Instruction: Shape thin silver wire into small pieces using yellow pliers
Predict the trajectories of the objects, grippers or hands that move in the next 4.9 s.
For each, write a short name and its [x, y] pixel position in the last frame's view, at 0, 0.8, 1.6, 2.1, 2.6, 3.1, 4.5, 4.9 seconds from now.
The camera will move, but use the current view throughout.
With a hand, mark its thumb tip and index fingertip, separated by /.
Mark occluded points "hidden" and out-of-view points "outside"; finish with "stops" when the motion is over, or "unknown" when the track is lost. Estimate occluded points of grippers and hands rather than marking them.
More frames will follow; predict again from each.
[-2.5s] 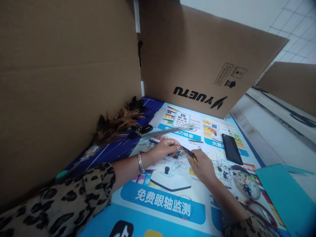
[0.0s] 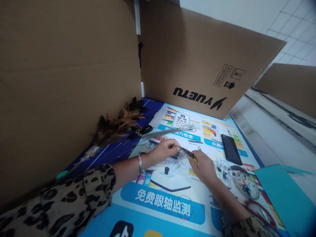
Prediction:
left hand: [180, 150]/[179, 151] [178, 143]/[178, 146] [180, 147]/[180, 149] [180, 147]/[181, 150] [181, 149]/[182, 151] [181, 151]/[181, 153] [180, 153]/[180, 155] [180, 154]/[179, 155]

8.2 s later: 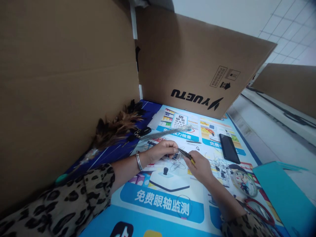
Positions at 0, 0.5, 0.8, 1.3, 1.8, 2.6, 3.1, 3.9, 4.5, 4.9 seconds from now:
left hand: [177, 151]/[176, 152] [177, 153]/[177, 154] [178, 150]/[177, 152] [177, 149]/[177, 151] [176, 149]/[177, 151] [179, 156]/[178, 156] [178, 157]/[178, 157] [179, 152]/[179, 153] stops

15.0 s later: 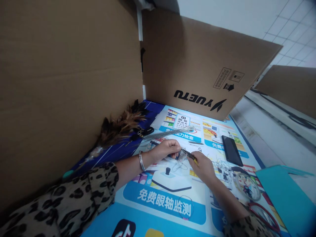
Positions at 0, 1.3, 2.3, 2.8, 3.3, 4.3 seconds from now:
small thin silver wire piece: [181, 153] [183, 153] [181, 150] [179, 144] [179, 144] [180, 150]
left hand: [181, 148]/[179, 152] [183, 156]/[182, 154] [181, 148]/[179, 151] [177, 140]/[177, 143] [178, 142]/[177, 146] [178, 148]/[176, 152]

